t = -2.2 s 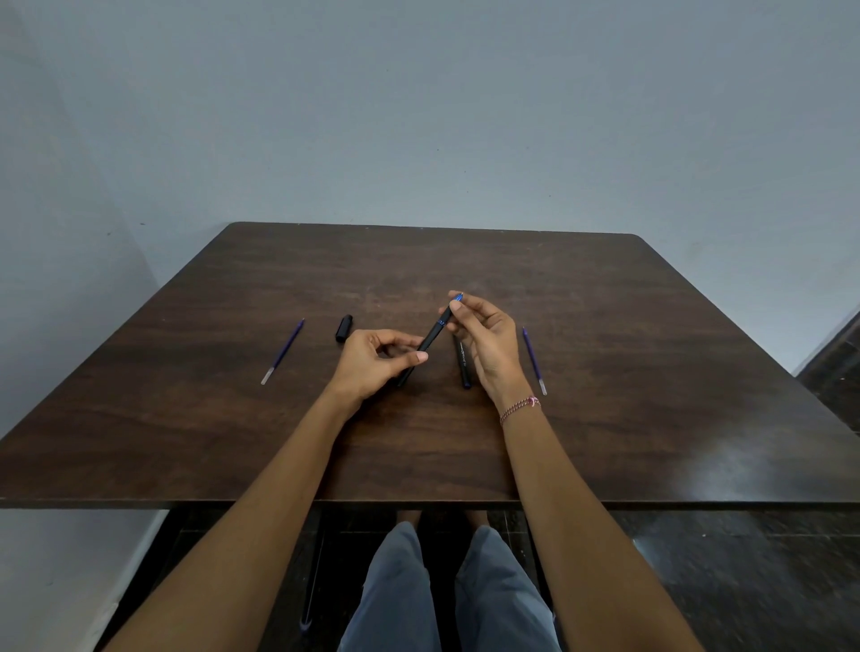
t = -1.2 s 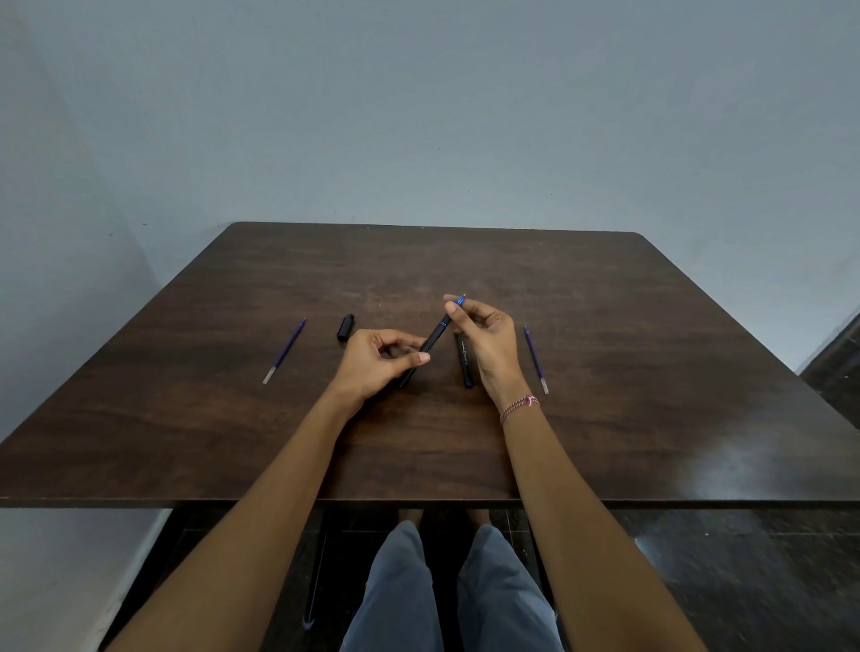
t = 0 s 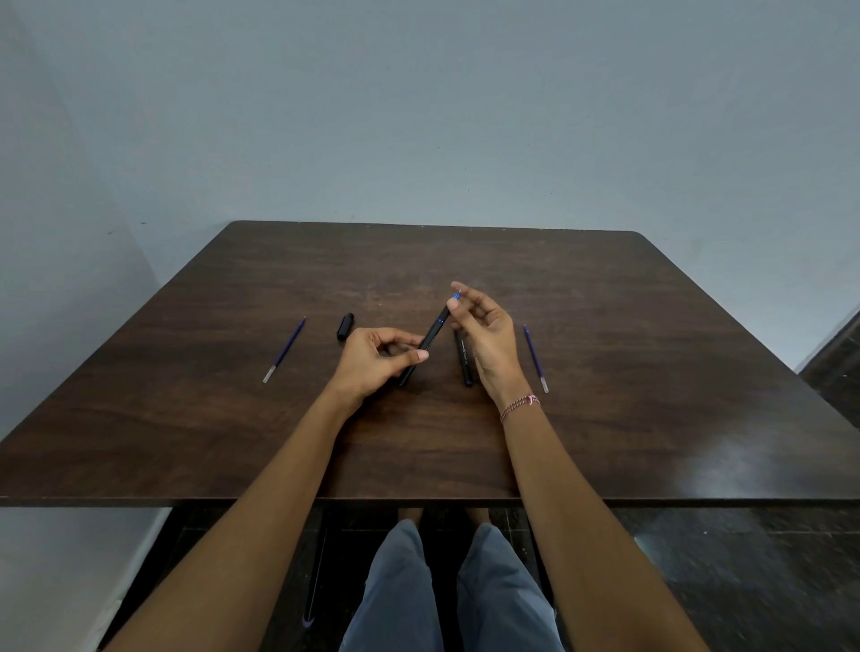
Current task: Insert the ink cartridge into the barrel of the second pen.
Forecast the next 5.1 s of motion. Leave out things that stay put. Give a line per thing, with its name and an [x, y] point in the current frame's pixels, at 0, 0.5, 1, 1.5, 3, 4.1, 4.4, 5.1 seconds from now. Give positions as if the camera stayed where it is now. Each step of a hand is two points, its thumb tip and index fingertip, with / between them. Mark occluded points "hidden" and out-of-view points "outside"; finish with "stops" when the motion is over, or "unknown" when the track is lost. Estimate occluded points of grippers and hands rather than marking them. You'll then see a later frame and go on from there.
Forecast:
black pen barrel: [422, 348] [422, 347] [421, 347] [420, 347] [324, 302] [403, 328] [419, 337] [421, 336]
black pen grip with blue tip: [449, 308] [447, 305] [448, 307] [448, 306] [305, 263] [426, 300] [448, 316] [450, 315]
black pen cap with blue clip: [345, 327] [345, 327] [345, 327] [345, 327] hidden [477, 296] [484, 294] [476, 296]
left hand: [428, 356]/[424, 340] [426, 355]/[423, 339] [426, 356]/[424, 340] [425, 355]/[422, 338] [325, 310]/[323, 308] [403, 334]/[401, 332] [415, 343]/[410, 346] [415, 342]/[411, 348]
right hand: [451, 305]/[452, 287] [450, 311]/[448, 285] [454, 305]/[445, 289] [449, 307]/[448, 290] [341, 316]/[343, 321] [475, 297]/[493, 283] [481, 295]/[496, 282] [472, 298]/[488, 283]

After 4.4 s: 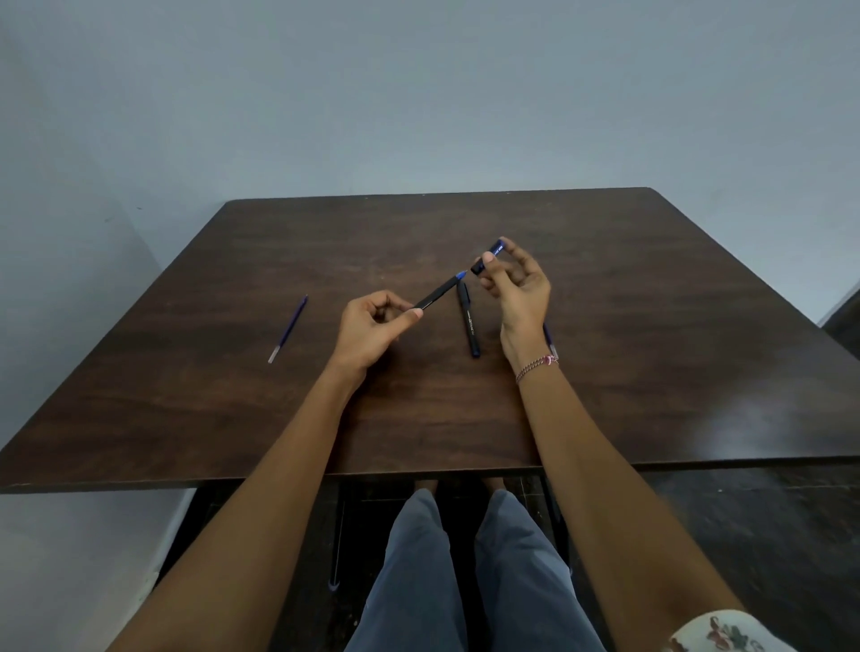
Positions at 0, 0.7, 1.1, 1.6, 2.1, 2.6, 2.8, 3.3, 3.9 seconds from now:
black pen barrel: [422, 305] [425, 305] [425, 306] [422, 310] [420, 315] [425, 311] [430, 315] [467, 301] [643, 315]
black pen cap with blue clip: [488, 257] [479, 260] [465, 268] [451, 265] [451, 265] [455, 260] [461, 262] [501, 242] [629, 276]
left hand: [419, 311]/[413, 315] [419, 311]/[415, 317] [418, 310]/[416, 318] [426, 313]/[421, 316] [424, 316]/[420, 320] [428, 316]/[424, 318] [432, 322]/[430, 315] [457, 342]/[459, 302] [675, 343]/[658, 317]
right hand: [485, 258]/[500, 244] [476, 262]/[492, 246] [460, 268]/[474, 255] [426, 298]/[455, 253] [427, 295]/[457, 253] [435, 282]/[459, 245] [444, 279]/[467, 246] [479, 268]/[497, 226] [636, 244]/[617, 277]

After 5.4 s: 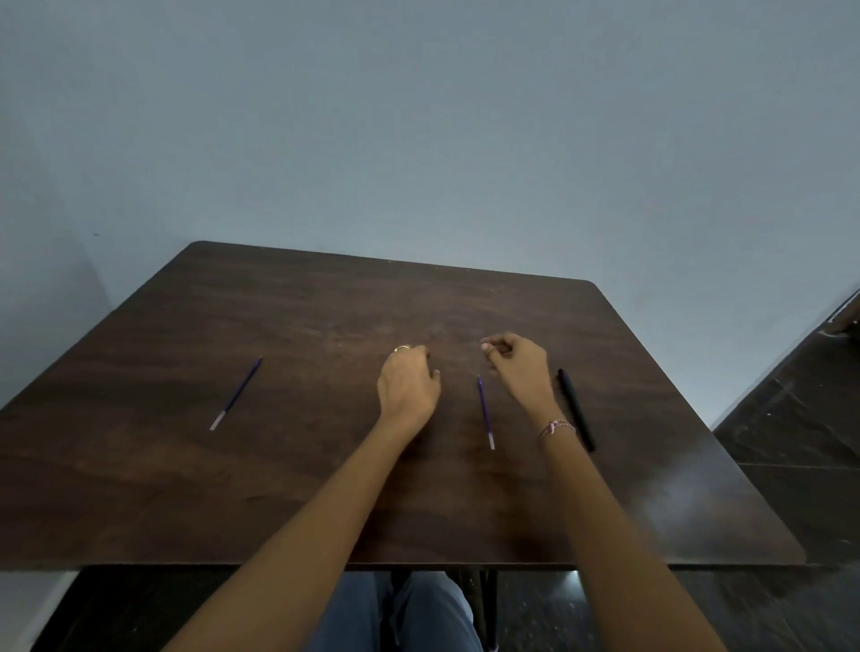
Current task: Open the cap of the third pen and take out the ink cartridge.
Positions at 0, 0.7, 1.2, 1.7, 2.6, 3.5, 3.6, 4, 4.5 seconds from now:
black pen barrel: hidden [423, 412] [416, 414] [409, 392] [424, 398] [416, 404] stops
black pen cap with blue clip: hidden [415, 371] [415, 361] [401, 358] [355, 366] [347, 364] [347, 364] [347, 364] hidden
black pen grip with blue tip: hidden hidden hidden hidden [417, 351] [400, 370] [398, 368] [395, 371] [399, 363]
left hand: [430, 363]/[424, 354] [402, 358]/[402, 361] [418, 352]/[409, 356] [404, 353]/[394, 353] [362, 363]/[349, 362] [394, 362]/[406, 349] [392, 362]/[402, 351] [397, 365]/[389, 362] [392, 368]/[404, 351]
right hand: [482, 349]/[479, 347] [415, 399]/[422, 375] [411, 391]/[410, 398] [408, 381]/[401, 413] [415, 373]/[402, 378] [404, 391]/[398, 404] [403, 390]/[400, 410] [401, 396]/[408, 413] [405, 391]/[415, 411]

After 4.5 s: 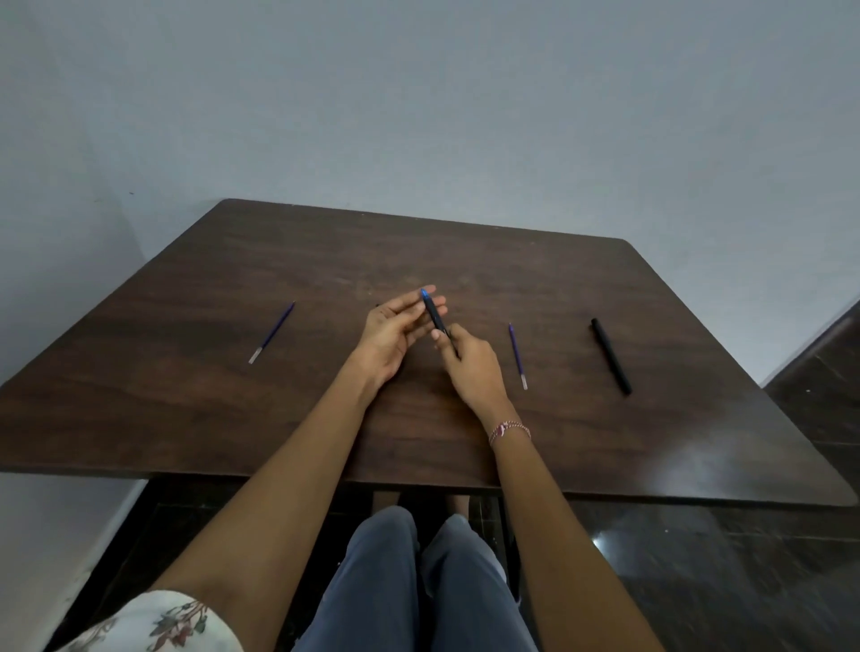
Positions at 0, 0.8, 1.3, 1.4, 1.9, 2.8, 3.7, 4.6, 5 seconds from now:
black pen barrel: [447, 339] [450, 340] [449, 340] [448, 340] [450, 342] [447, 343] [446, 356] stops
black pen grip with blue tip: [430, 305] [429, 305] [429, 303] [425, 302] [426, 305] [422, 308] [430, 306] [391, 279] [355, 322]
left hand: [423, 310]/[435, 293] [426, 303]/[427, 285] [422, 303]/[423, 294] [423, 302]/[418, 295] [420, 308]/[432, 291] [424, 303]/[427, 294] [434, 305]/[430, 291] [398, 281]/[383, 272] [362, 327]/[344, 321]
right hand: [436, 331]/[446, 352] [432, 329]/[441, 353] [431, 327]/[437, 348] [429, 328]/[436, 348] [431, 329]/[434, 349] [429, 332]/[430, 349] [431, 332]/[438, 321] stops

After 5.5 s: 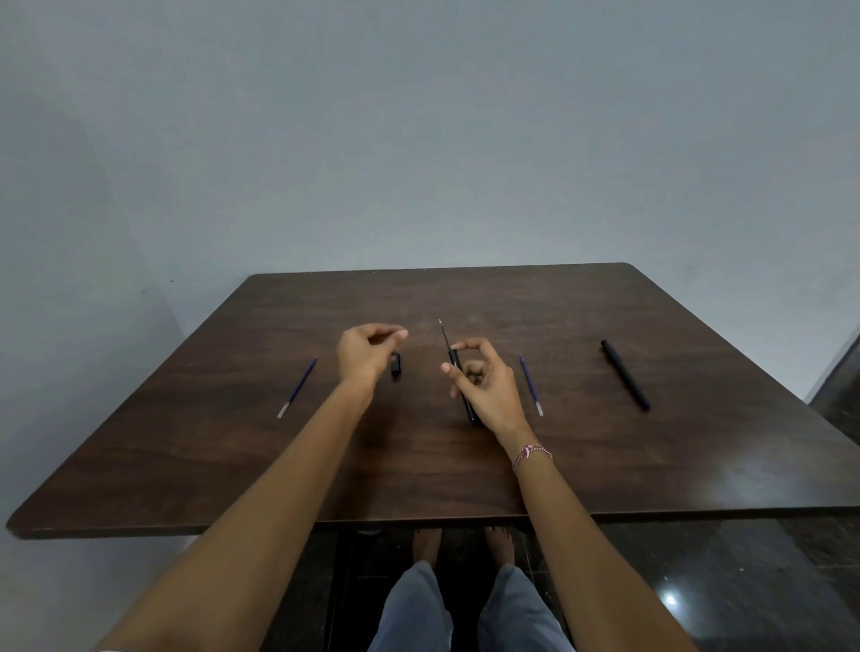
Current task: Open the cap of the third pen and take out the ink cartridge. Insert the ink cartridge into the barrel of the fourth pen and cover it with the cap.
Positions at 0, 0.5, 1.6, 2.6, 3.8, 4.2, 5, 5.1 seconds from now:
black pen barrel: [462, 386] [462, 386] [450, 398] [454, 385] [439, 372] stops
thin dark ink cartridge: [446, 337] [446, 336] [322, 375] [316, 398] stops
blue ink cartridge: [531, 384] [531, 384] [531, 384] [531, 384] [531, 384] [513, 385] [492, 352] [488, 349]
left hand: [407, 335]/[403, 331] [447, 332]/[445, 332] [338, 348]/[329, 347] [414, 363]/[413, 354] [443, 385]/[438, 369] stops
right hand: [444, 363]/[454, 350] [441, 367]/[453, 349] [431, 379]/[439, 364] [441, 368]/[453, 351] [537, 369]/[536, 366] [515, 370]/[520, 366] [499, 344]/[517, 327] [498, 343]/[520, 324]

